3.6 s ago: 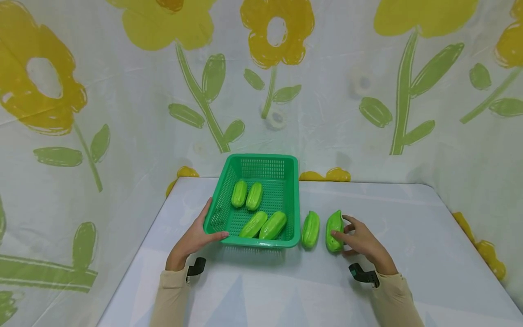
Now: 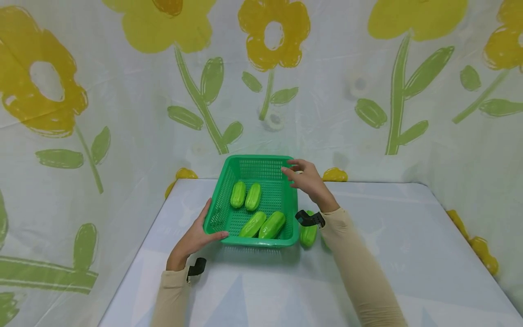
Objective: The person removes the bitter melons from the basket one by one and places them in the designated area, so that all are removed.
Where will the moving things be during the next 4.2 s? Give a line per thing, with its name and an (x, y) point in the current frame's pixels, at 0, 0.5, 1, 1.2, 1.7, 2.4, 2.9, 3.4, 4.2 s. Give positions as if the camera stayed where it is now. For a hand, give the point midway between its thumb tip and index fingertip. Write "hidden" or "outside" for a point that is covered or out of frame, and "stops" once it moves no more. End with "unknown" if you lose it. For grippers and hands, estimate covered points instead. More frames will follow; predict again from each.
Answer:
green bitter melon: (253, 197) (253, 197) (253, 197) (253, 197) (253, 197) (253, 197) (251, 197) (250, 194) (255, 186)
right hand: (283, 166) (270, 168) (266, 178) (264, 182) (258, 186) (254, 190) (254, 191) (252, 187) (258, 181)

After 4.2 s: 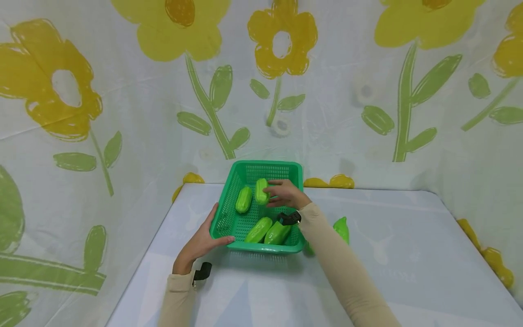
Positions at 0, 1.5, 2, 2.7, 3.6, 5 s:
green bitter melon: (261, 192) (311, 186) (332, 190) (356, 209) (363, 233) (368, 241)
right hand: (264, 186) (316, 181) (337, 185) (362, 205) (371, 229) (374, 238)

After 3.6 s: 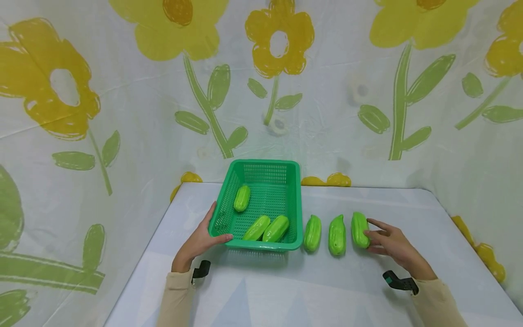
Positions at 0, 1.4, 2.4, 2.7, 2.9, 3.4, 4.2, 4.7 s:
green bitter melon: (360, 230) (364, 238) stops
right hand: (367, 226) (371, 235) (375, 230) (372, 224) (366, 218) (344, 206) (295, 203) (272, 206)

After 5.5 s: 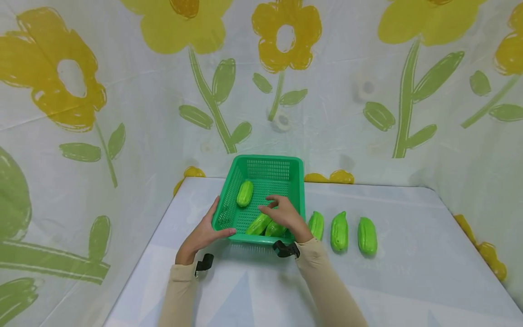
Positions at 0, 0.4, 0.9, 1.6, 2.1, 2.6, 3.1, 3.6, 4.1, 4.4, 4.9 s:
right hand: (260, 204) (259, 206) (260, 209) (260, 182) (256, 180) (252, 188) (251, 190) (243, 196) (244, 197) (247, 191) (248, 187)

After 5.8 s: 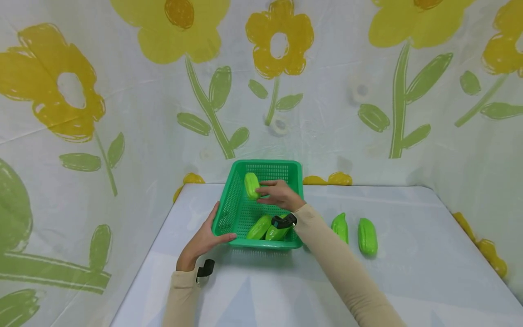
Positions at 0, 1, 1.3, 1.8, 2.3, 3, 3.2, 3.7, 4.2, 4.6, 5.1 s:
green bitter melon: (252, 185) (269, 181) (281, 182) (305, 188) (337, 201) (377, 212) (382, 217) (390, 227) (392, 233) (393, 237) (393, 239)
right hand: (256, 188) (276, 184) (289, 186) (314, 191) (348, 205) (387, 219) (393, 224) (396, 233) (403, 240) stops

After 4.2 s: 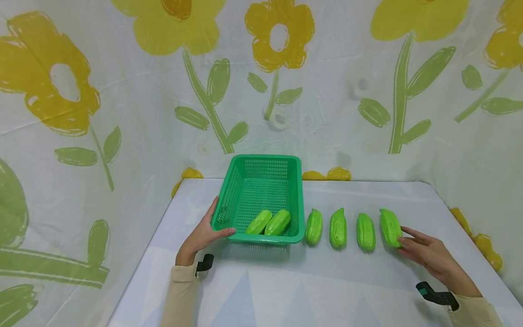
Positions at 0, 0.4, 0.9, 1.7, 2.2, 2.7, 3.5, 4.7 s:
right hand: (401, 235) (402, 237) (401, 238) (403, 238) (404, 223) (373, 200) (309, 168) (268, 192)

